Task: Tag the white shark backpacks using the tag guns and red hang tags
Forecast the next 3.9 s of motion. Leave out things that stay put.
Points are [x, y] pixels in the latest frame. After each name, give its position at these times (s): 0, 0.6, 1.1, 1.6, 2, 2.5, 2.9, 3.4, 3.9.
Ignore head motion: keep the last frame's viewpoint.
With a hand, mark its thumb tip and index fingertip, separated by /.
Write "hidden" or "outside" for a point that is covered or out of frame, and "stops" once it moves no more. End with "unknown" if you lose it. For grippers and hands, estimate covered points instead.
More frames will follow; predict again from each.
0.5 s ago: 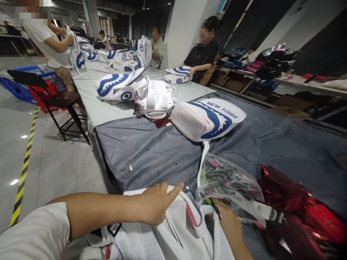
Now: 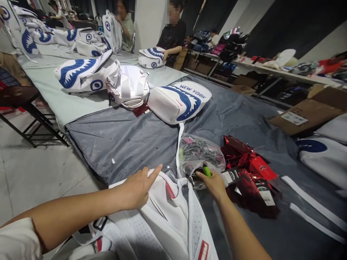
green pen-shaped tool: [207, 171] [260, 210] outside outside [230, 244] outside outside [170, 236] [153, 212]
white shark backpack: [160, 220] outside outside outside outside outside outside outside [139, 258]
black card tag: [198, 173] [225, 198] [213, 257] [183, 224] [188, 245] outside [194, 239] [151, 218] hidden
left hand: [143, 193]/[160, 166] [148, 190]/[159, 165] [203, 238]/[203, 238] [162, 209]/[171, 214] [169, 229]/[183, 248] [165, 244]/[166, 245] [149, 238]/[155, 219] [136, 218]/[141, 216] [126, 201]/[128, 179]
right hand: [196, 171]/[199, 174] [234, 200]/[240, 208] outside unknown

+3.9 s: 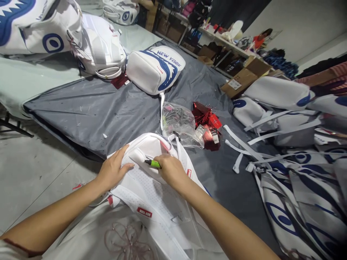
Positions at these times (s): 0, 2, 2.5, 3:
green pen-shaped tool: [153, 164] hidden [105, 51] [89, 132]
white shark backpack: [155, 188] hidden hidden [176, 106]
white shark backpack: [100, 47] [100, 47] [94, 39] [87, 87]
white shark backpack: [35, 27] outside [26, 14] outside
left hand: [131, 162]/[128, 146] [78, 32]/[68, 21] [79, 46]/[71, 39] [16, 64]/[1, 58]

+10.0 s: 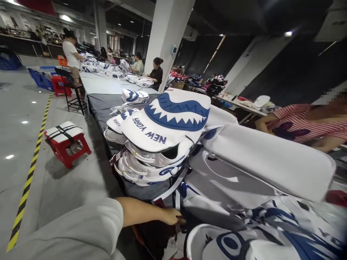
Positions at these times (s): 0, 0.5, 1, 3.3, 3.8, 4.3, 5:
green pen-shaped tool: hidden hidden [99, 129] hidden hidden [93, 105] [103, 102]
white shark backpack: [134, 96] [134, 96] [134, 96] hidden [103, 122] [105, 115] [115, 121]

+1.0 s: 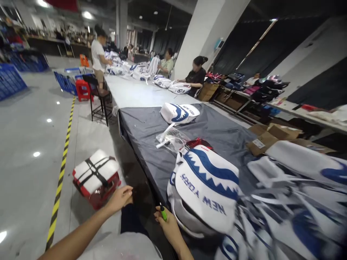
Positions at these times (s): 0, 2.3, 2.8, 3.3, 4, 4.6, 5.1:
green pen-shaped tool: [163, 212] hidden hidden [138, 144] [149, 133] [147, 137] [146, 140]
white shark backpack: [179, 113] hidden [138, 152] [141, 143] [152, 148] [153, 151] [141, 150]

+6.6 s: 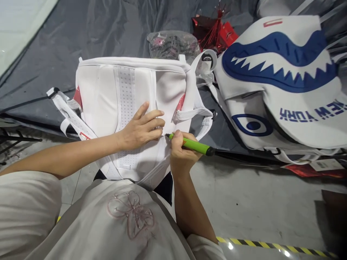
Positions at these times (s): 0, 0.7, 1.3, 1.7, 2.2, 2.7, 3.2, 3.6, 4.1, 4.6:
green pen-shaped tool: [191, 144] [190, 141] [189, 143] [305, 249] [186, 174] [176, 157] [188, 142] [172, 137] [166, 136] [165, 139]
white shark backpack: [133, 116] [132, 113] [135, 121] [137, 155] [171, 178] [162, 158] [159, 154] [154, 151] [153, 147] [151, 152]
left hand: [158, 135]/[157, 134] [159, 132]/[157, 132] [157, 126]/[156, 120] [182, 175]/[166, 155] [156, 134]/[170, 111] [149, 130]/[173, 96] [154, 124]/[169, 95] [153, 123]/[164, 92] [155, 123]/[164, 93] [157, 122]/[165, 93]
right hand: [176, 131]/[172, 139] [176, 132]/[172, 138] [174, 133]/[172, 136] [236, 205]/[260, 176] [171, 159]/[180, 149] [164, 147]/[163, 136] [173, 136]/[178, 129] [163, 136]/[159, 128] [161, 139]/[155, 134] [160, 138]/[155, 133]

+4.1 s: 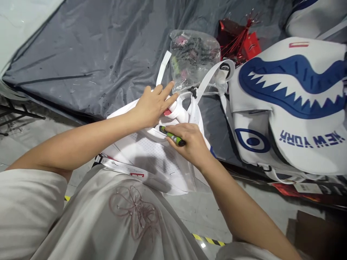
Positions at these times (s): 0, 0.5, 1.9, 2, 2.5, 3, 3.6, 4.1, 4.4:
green pen-shaped tool: [172, 136] [171, 139] [165, 140] [166, 140] [157, 135] [158, 136] [150, 132] stops
white shark backpack: [157, 144] [155, 148] [164, 154] [165, 153] [168, 155] [167, 156] [164, 150] stops
left hand: [163, 122]/[179, 95] [166, 122]/[180, 95] [142, 126]/[167, 92] [141, 122]/[166, 92] [141, 121]/[166, 94] [137, 116]/[167, 93] [140, 120]/[164, 87] stops
right hand: [168, 138]/[163, 132] [166, 137]/[162, 132] [161, 138]/[160, 134] [160, 137]/[159, 133] [152, 134]/[150, 128] [152, 134]/[150, 128] [146, 131]/[144, 126] stops

